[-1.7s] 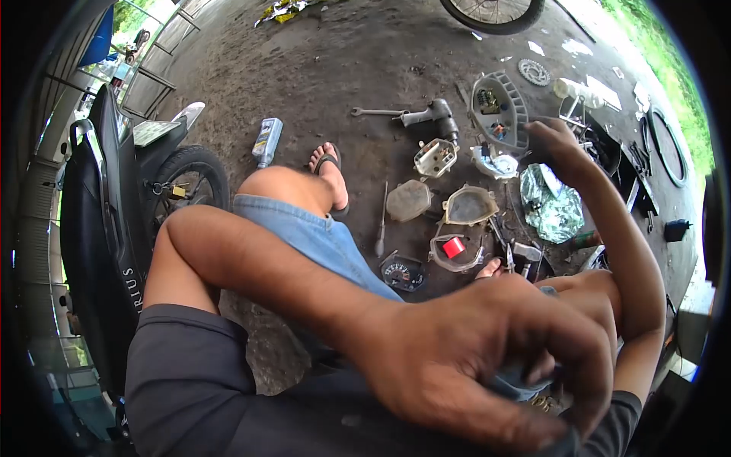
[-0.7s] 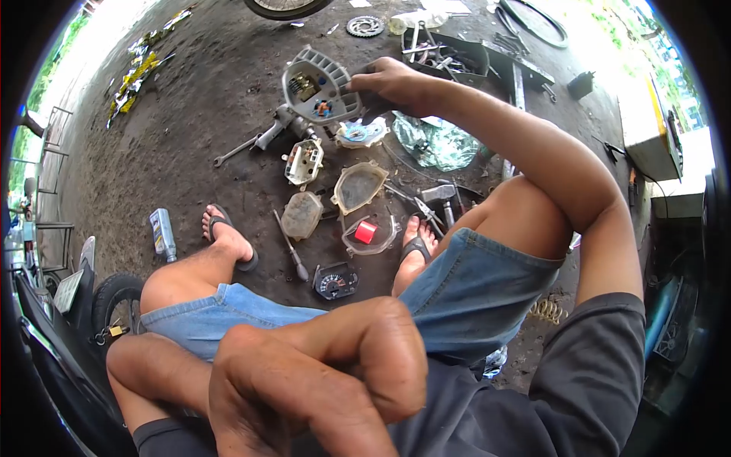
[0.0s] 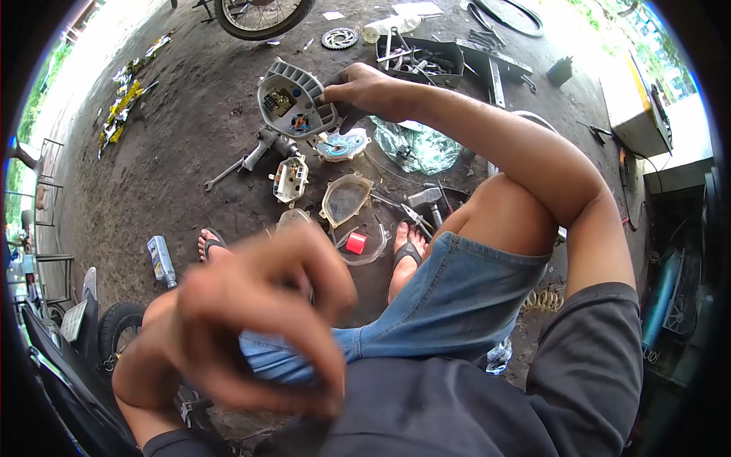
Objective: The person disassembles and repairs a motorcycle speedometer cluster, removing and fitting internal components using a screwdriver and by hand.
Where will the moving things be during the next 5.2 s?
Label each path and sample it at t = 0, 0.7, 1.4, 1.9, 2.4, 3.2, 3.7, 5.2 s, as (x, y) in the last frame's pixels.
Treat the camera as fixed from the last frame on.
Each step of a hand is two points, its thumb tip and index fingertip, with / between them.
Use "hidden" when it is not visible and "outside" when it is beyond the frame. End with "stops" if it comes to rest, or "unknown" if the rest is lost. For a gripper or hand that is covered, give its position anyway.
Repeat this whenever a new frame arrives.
white plastic speedometer housing: (296, 101) (236, 74) (200, 121) (231, 142) (235, 170) (348, 189) hidden (361, 189)
black speedometer cable: hidden hidden hidden (426, 170) (451, 152) (487, 150) (446, 159) (416, 138)
left hand: (333, 407)/(317, 381) (266, 59)/(263, 72) (192, 117)/(208, 114) (221, 145)/(245, 131) (233, 163)/(255, 163) (353, 206)/(344, 180) (379, 126)/(394, 136) (394, 126)/(397, 120)
right hand: (321, 97)/(327, 105) (270, 105)/(287, 73) (432, 183)/(430, 177) (420, 175)/(417, 164) (449, 156)/(443, 143) (484, 157)/(481, 142) (442, 166)/(436, 150) (409, 147)/(408, 130)

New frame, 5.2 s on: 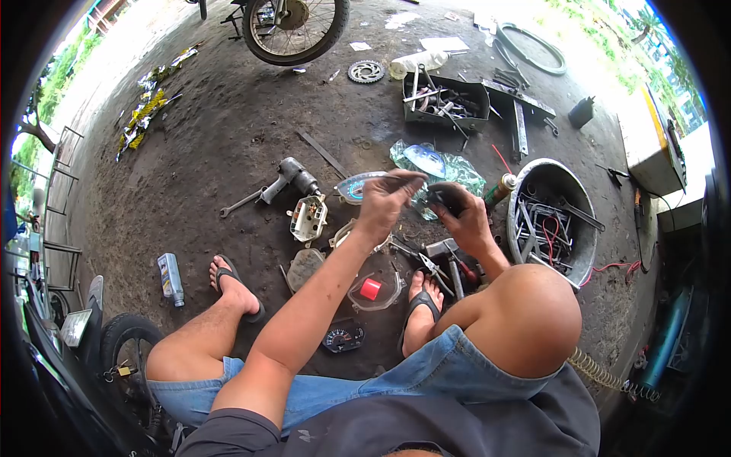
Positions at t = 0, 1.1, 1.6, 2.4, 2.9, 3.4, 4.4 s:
black speedometer cable: (442, 199) (449, 196) (437, 195) (476, 210) (440, 118) (481, 186) (453, 241)
left hand: (421, 184)/(424, 178) (411, 171)/(417, 170) (420, 176)/(419, 160) (391, 125)/(391, 124) outside outside (437, 217)/(434, 199)
right hand: (434, 206)/(435, 189) (435, 202)/(440, 180) (427, 204)/(442, 170) (499, 286)/(517, 274) (494, 255)/(509, 239) (525, 174)/(512, 177) (444, 235)/(449, 211)

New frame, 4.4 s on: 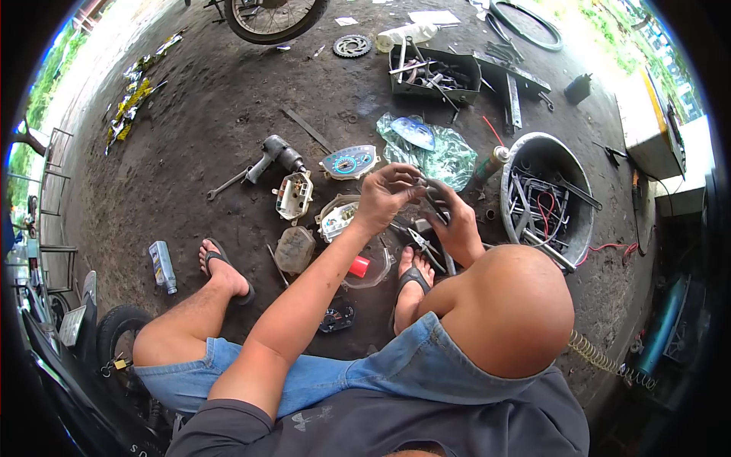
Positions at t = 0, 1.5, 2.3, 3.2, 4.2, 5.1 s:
white plastic speedometer housing: (339, 221) (344, 208) (348, 176) (360, 176) (362, 177) (370, 178)
black speedometer cable: (440, 215) (437, 238) (445, 235) (447, 236) (450, 234) (436, 244)
left hand: (422, 189)/(418, 171) (352, 213)/(345, 195) (354, 193)/(352, 153) (372, 201)/(366, 151) (378, 202)/(369, 150) (379, 200)/(372, 156)
right hand: (430, 208)/(435, 183) (394, 189)/(398, 178) (375, 200)/(380, 191) (386, 194)/(387, 186) (387, 193)/(390, 187) (388, 187)/(391, 202)

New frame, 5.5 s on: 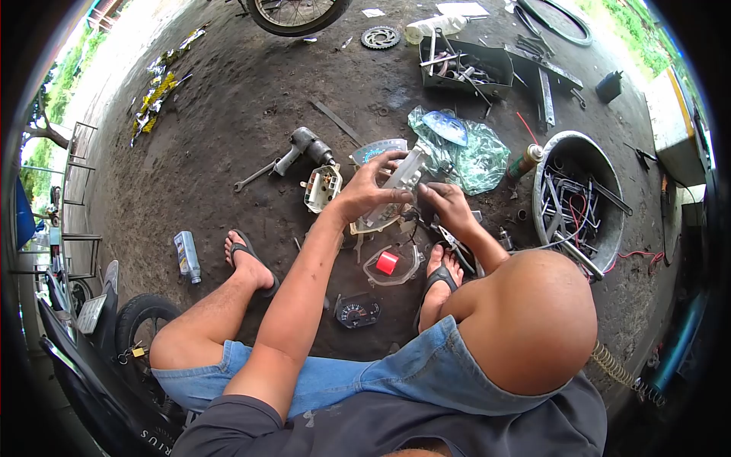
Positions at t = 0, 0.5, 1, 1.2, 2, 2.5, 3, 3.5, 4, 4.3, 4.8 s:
black speedometer cable: (466, 246) (468, 248) (467, 249) (483, 244) (481, 243) (436, 199) (427, 198) (426, 195) (424, 195) (471, 254) (472, 258)

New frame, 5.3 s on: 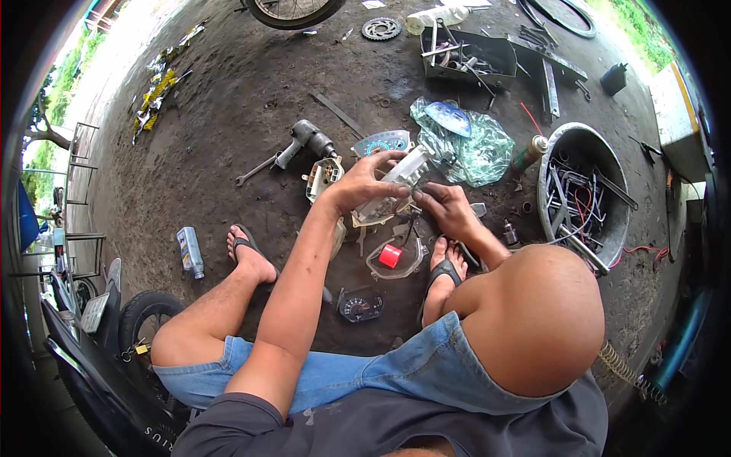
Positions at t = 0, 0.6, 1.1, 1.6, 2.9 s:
black speedometer cable: (475, 254) (479, 248) (478, 247) (479, 245) (497, 234)
left hand: (408, 196)/(406, 159) (416, 191)/(407, 156) (419, 184)/(404, 154) (421, 186)/(406, 149) (420, 199)/(409, 147)
right hand: (416, 196)/(421, 196) (430, 187)/(419, 199) (420, 186)/(419, 192) (419, 192)/(429, 189) (422, 187)/(430, 177)

